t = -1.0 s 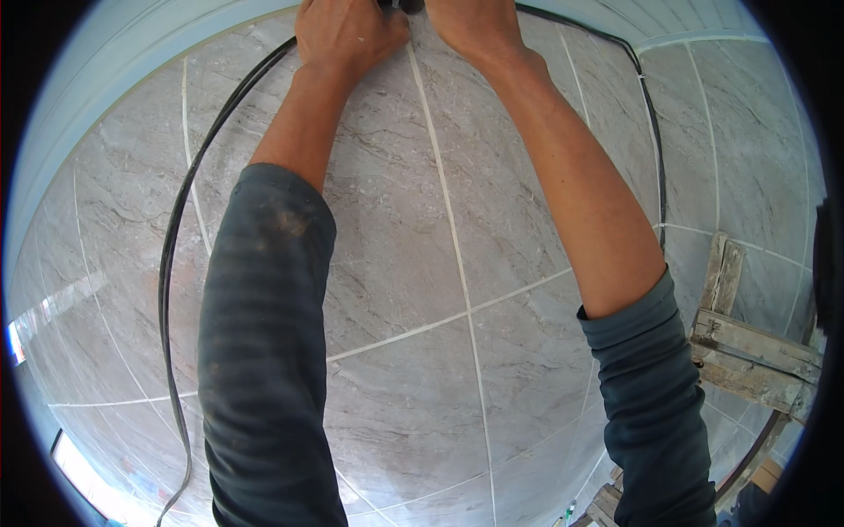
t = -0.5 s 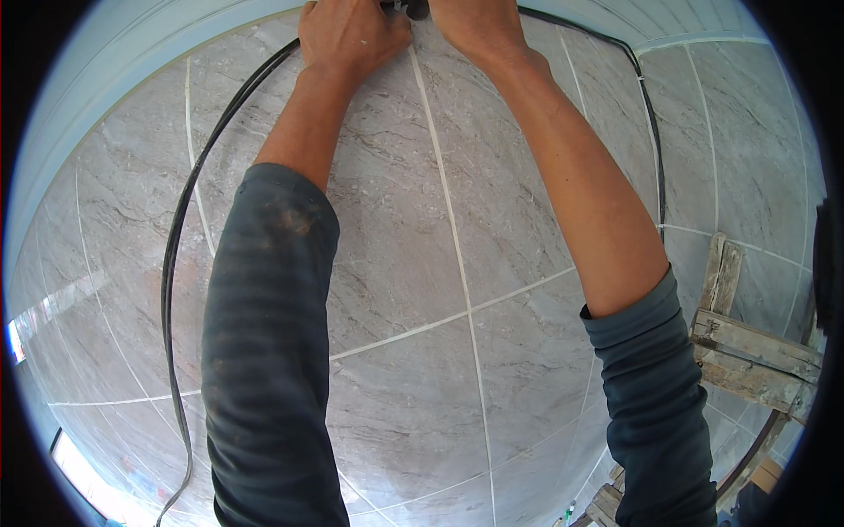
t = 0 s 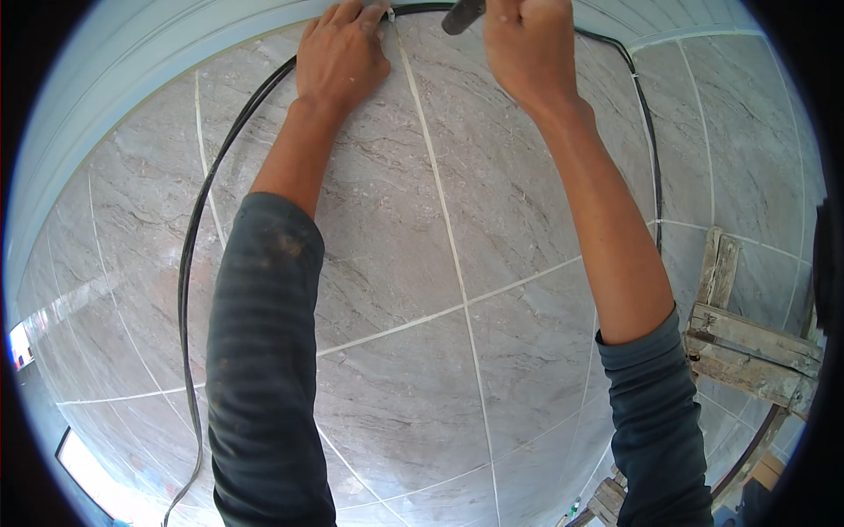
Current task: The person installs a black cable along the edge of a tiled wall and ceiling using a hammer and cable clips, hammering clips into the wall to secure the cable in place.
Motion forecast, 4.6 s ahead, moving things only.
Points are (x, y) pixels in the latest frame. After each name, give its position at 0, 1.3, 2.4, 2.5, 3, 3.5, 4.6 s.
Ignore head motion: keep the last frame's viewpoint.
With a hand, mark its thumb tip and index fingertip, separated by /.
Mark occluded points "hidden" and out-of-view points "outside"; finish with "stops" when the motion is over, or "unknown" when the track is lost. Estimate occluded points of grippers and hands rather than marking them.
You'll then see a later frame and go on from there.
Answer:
claw hammer with dark handle: (468, 12) (687, 48) (441, 32) (454, 25) (477, 25) (498, 16) hidden
left hand: (377, 28)/(395, 5) (374, 57)/(398, 21) (364, 22)/(368, 12) (360, 21)/(363, 14) (367, 34)/(391, 18) (358, 44)/(399, 23) (381, 41)/(386, 32)
right hand: outside (623, 34)/(611, 32) (440, 43)/(460, 79) (448, 36)/(463, 71) (476, 37)/(483, 80) (478, 23)/(485, 55) outside

